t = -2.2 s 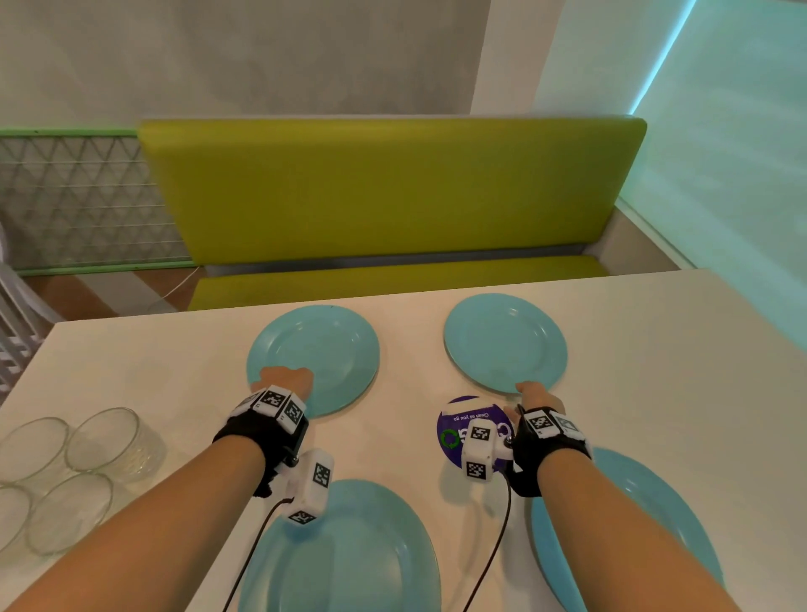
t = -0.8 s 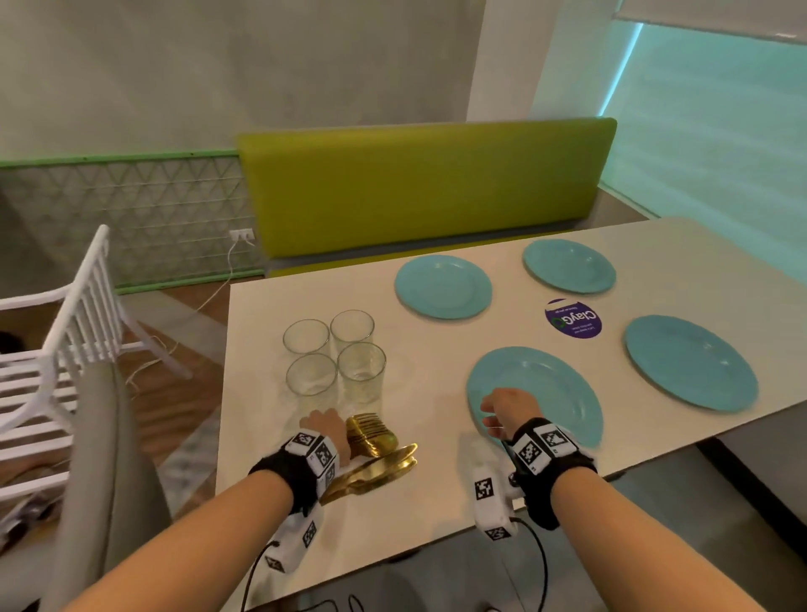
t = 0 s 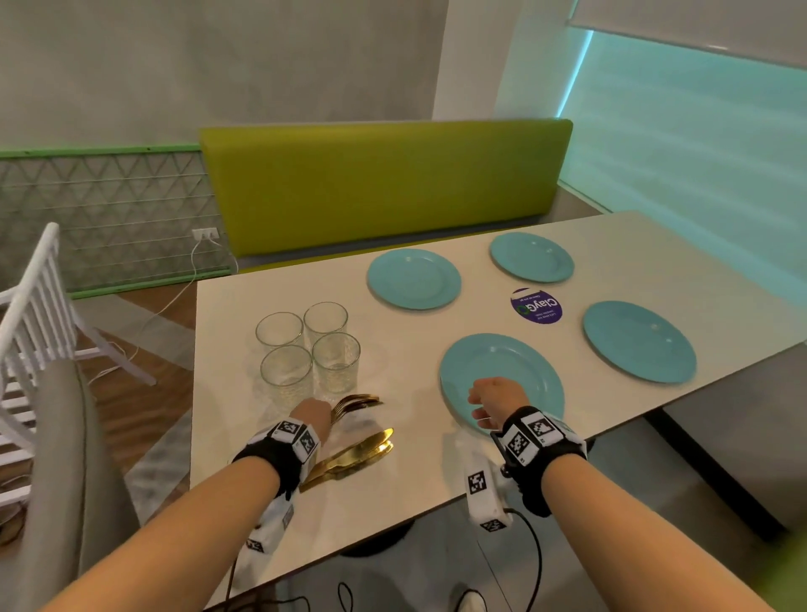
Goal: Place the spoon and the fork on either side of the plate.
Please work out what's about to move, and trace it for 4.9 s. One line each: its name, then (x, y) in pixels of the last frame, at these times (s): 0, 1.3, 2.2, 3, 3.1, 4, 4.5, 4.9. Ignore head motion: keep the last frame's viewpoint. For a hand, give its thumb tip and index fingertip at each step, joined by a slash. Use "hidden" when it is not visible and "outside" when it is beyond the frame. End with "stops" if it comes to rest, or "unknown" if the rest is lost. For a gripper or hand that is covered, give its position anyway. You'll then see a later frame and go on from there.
bunch of gold forks and spoons: (345, 406) (494, 330) (501, 322) (566, 306) (575, 304) (585, 284) (586, 289) (581, 289)
gold spoon: hidden (555, 367) (532, 365) (534, 385) stops
left hand: (329, 412)/(327, 415) (503, 338)/(510, 334) (510, 331)/(514, 323) (577, 315)/(580, 311) (585, 314)/(589, 308) (593, 293)/(598, 283) (593, 298)/(599, 291) (588, 297)/(594, 289)
right hand: (477, 389)/(470, 395) (568, 357)/(564, 367) (554, 363)/(551, 369) (570, 309)/(566, 309) (580, 310)/(576, 307) (674, 320)/(680, 327) (676, 330)/(677, 338) (677, 320)/(673, 327)

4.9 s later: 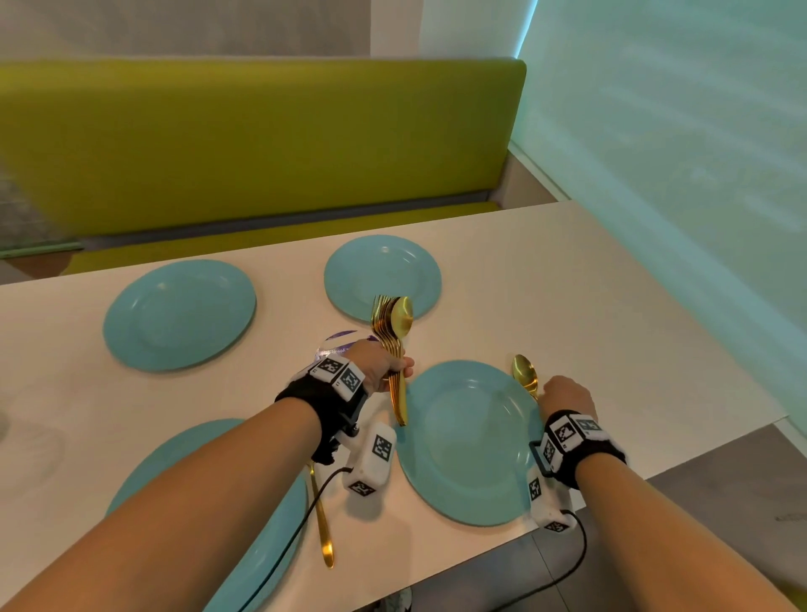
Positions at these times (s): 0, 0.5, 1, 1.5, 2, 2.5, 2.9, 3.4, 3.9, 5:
bunch of gold forks and spoons: (395, 353) (336, 366) (315, 342) (289, 286) (296, 288) (302, 291) (302, 295) (297, 307) (199, 374) (157, 315)
gold spoon: hidden hidden hidden (423, 263) (446, 263) (437, 257) (436, 259) (420, 260) stops
gold spoon: hidden hidden hidden hidden hidden hidden hidden hidden (222, 389) (267, 306)
left hand: (403, 367)/(406, 359) (347, 391)/(353, 389) (324, 375)/(324, 372) (306, 298)/(306, 300) (312, 292)/(312, 296) (315, 296)/(316, 297) (316, 302)/(316, 302) (300, 318)/(305, 314) (215, 410)/(211, 396) (158, 316)/(170, 319)
right hand: (550, 398)/(545, 406) (351, 374)/(345, 365) (325, 360)/(325, 363) (432, 265)/(435, 270) (455, 271)/(462, 271) (445, 272)/(450, 277) (448, 266)/(452, 273) (385, 257)/(398, 260) (219, 399)/(228, 384) (271, 299)/(286, 303)

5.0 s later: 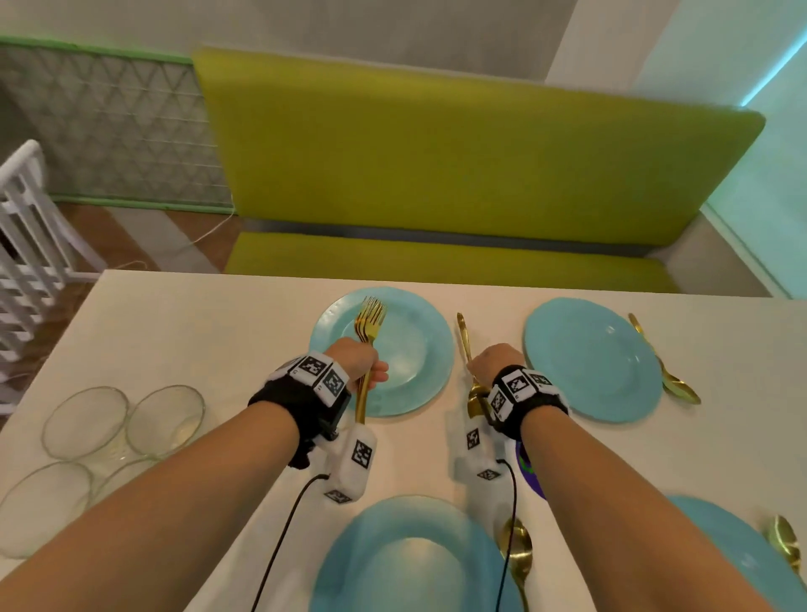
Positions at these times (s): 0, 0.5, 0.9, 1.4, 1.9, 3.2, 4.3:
bunch of gold forks and spoons: (366, 351) (374, 349) (377, 350) (380, 349) (384, 348) (389, 350) (393, 338)
gold spoon: (470, 366) (461, 358) stops
gold fork: hidden hidden hidden hidden hidden (410, 363) (504, 349)
left hand: (371, 355)/(373, 355) (380, 355)/(382, 355) (381, 360)/(385, 354) (384, 358)/(387, 353) (387, 359)/(397, 354) (408, 371)/(404, 364) (408, 337)/(409, 347)
right hand: (476, 359)/(482, 362) (461, 355)/(475, 368) (461, 352)/(470, 364) (459, 348)/(469, 360) (467, 342)/(470, 353) (427, 350)/(421, 344) (513, 358)/(524, 369)

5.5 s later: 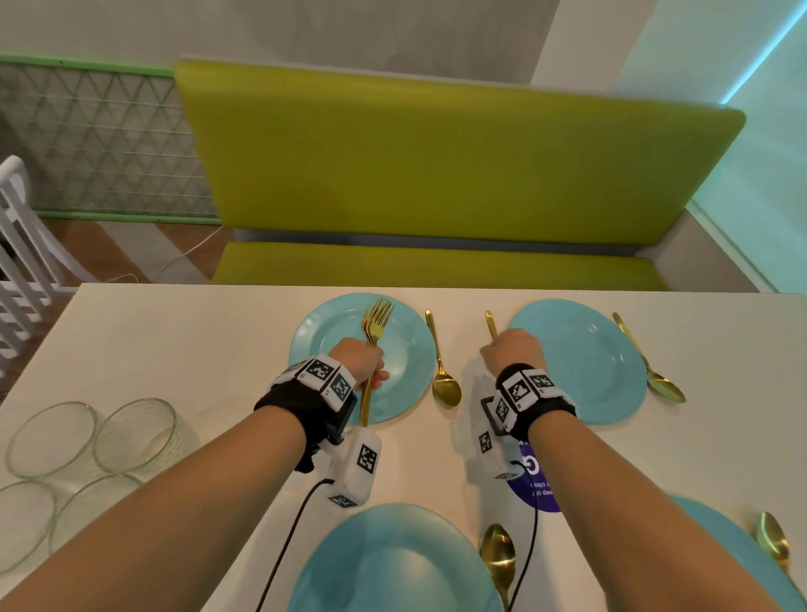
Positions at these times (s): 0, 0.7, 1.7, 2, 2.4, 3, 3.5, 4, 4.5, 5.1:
bunch of gold forks and spoons: (372, 351) (214, 418) (165, 336) (167, 331) (178, 331) (182, 333) (211, 388) (309, 539) hidden hidden
gold fork: (493, 336) (501, 359) stops
gold fork: hidden hidden hidden hidden hidden hidden hidden hidden (384, 583) (427, 595)
left hand: (377, 361)/(383, 358) (230, 464)/(225, 458) (181, 339)/(173, 344) (181, 335)/(176, 337) (191, 338)/(187, 337) (193, 342)/(190, 337) (226, 385)/(219, 387) (327, 541)/(318, 567) (403, 566)/(406, 595) (440, 579)/(448, 606)
right hand: (491, 349)/(494, 357) (243, 449)/(243, 442) (267, 365)/(289, 371) (277, 364)/(290, 368) (276, 368)/(290, 368) (276, 352)/(301, 355) (217, 409)/(231, 422) (317, 545)/(306, 574) outside outside

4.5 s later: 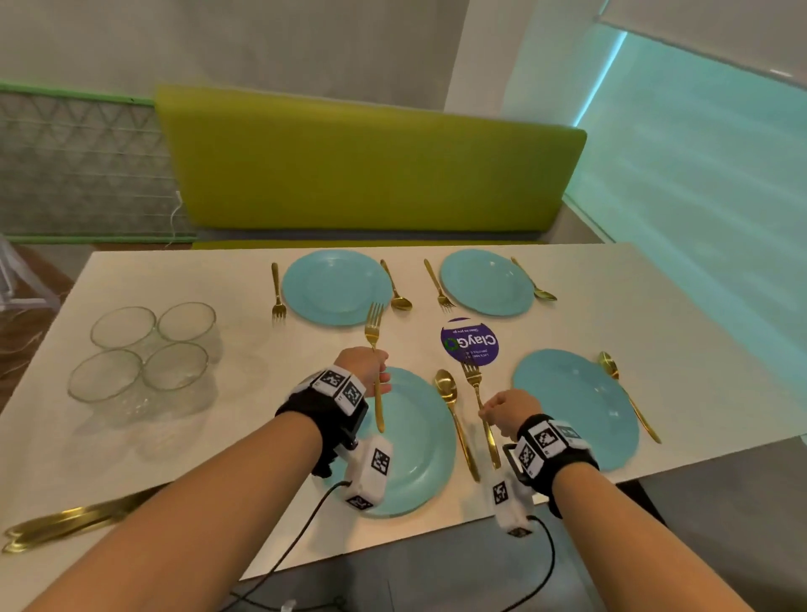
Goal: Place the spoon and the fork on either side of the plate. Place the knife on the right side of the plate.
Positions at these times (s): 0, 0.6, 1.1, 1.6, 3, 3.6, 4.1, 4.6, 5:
gold fork: (482, 410) (496, 413) (501, 410) (509, 408) (508, 417) stops
gold fork: (376, 363) (407, 375) (410, 376) (412, 380) (283, 444) (277, 445) (284, 444) (277, 447) (265, 430)
bunch of gold knives: (78, 520) (78, 520) (78, 520) (78, 520) (78, 520) (78, 520) (78, 520) (226, 480) (196, 481)
left hand: (386, 359)/(390, 361) (408, 369)/(414, 373) (413, 368)/(409, 371) (413, 371)/(413, 374) (272, 411)/(263, 422) (226, 416)/(216, 422) (222, 423)/(212, 427) (163, 478)/(153, 441) (106, 507)/(128, 500)
right hand: (478, 410)/(480, 417) (503, 423)/(514, 426) (505, 423)/(526, 424) (508, 423)/(533, 426) (292, 447)/(297, 462) (289, 458)/(307, 458) (294, 455)/(321, 455) (286, 449)/(310, 456) (251, 480)/(279, 473)

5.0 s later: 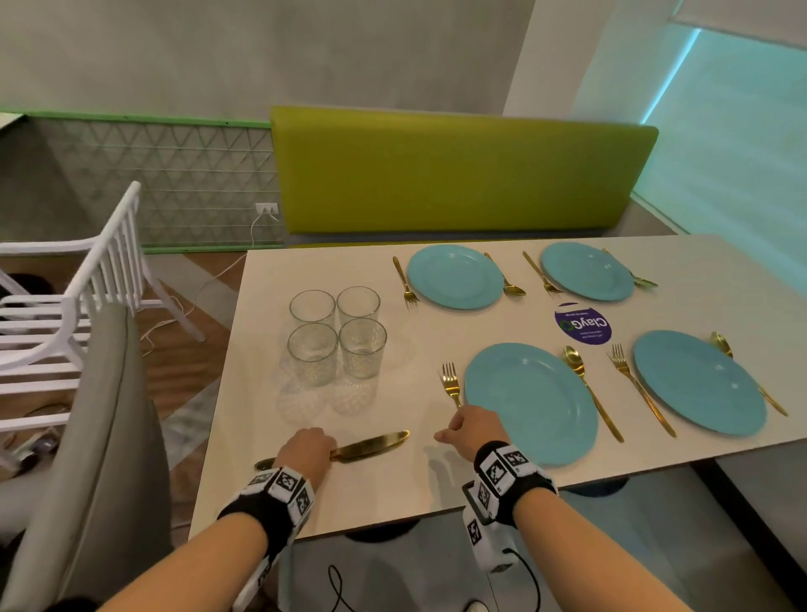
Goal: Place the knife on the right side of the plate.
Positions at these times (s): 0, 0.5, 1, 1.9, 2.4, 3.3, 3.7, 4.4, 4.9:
bunch of gold knives: (338, 450) (358, 426) (414, 389) (392, 385) (396, 385) (417, 372) (493, 361) (510, 353) (510, 356)
gold knife: hidden hidden hidden (438, 409) (443, 399) (447, 391) stops
left hand: (323, 450)/(330, 449) (337, 436)/(339, 430) (419, 397)/(420, 408) (401, 384)/(405, 386) (405, 380)/(407, 384) (424, 368)/(428, 373) (504, 359)/(507, 362) (551, 343)/(559, 341) (559, 342)/(567, 345)
right hand: (436, 432)/(452, 429) (435, 434)/(446, 434) (415, 412)/(417, 414) (445, 432)/(452, 437) (458, 424)/(459, 430) (440, 391)/(449, 400) (493, 371)/(501, 375) (631, 395)/(632, 400) (626, 393)/(631, 400)

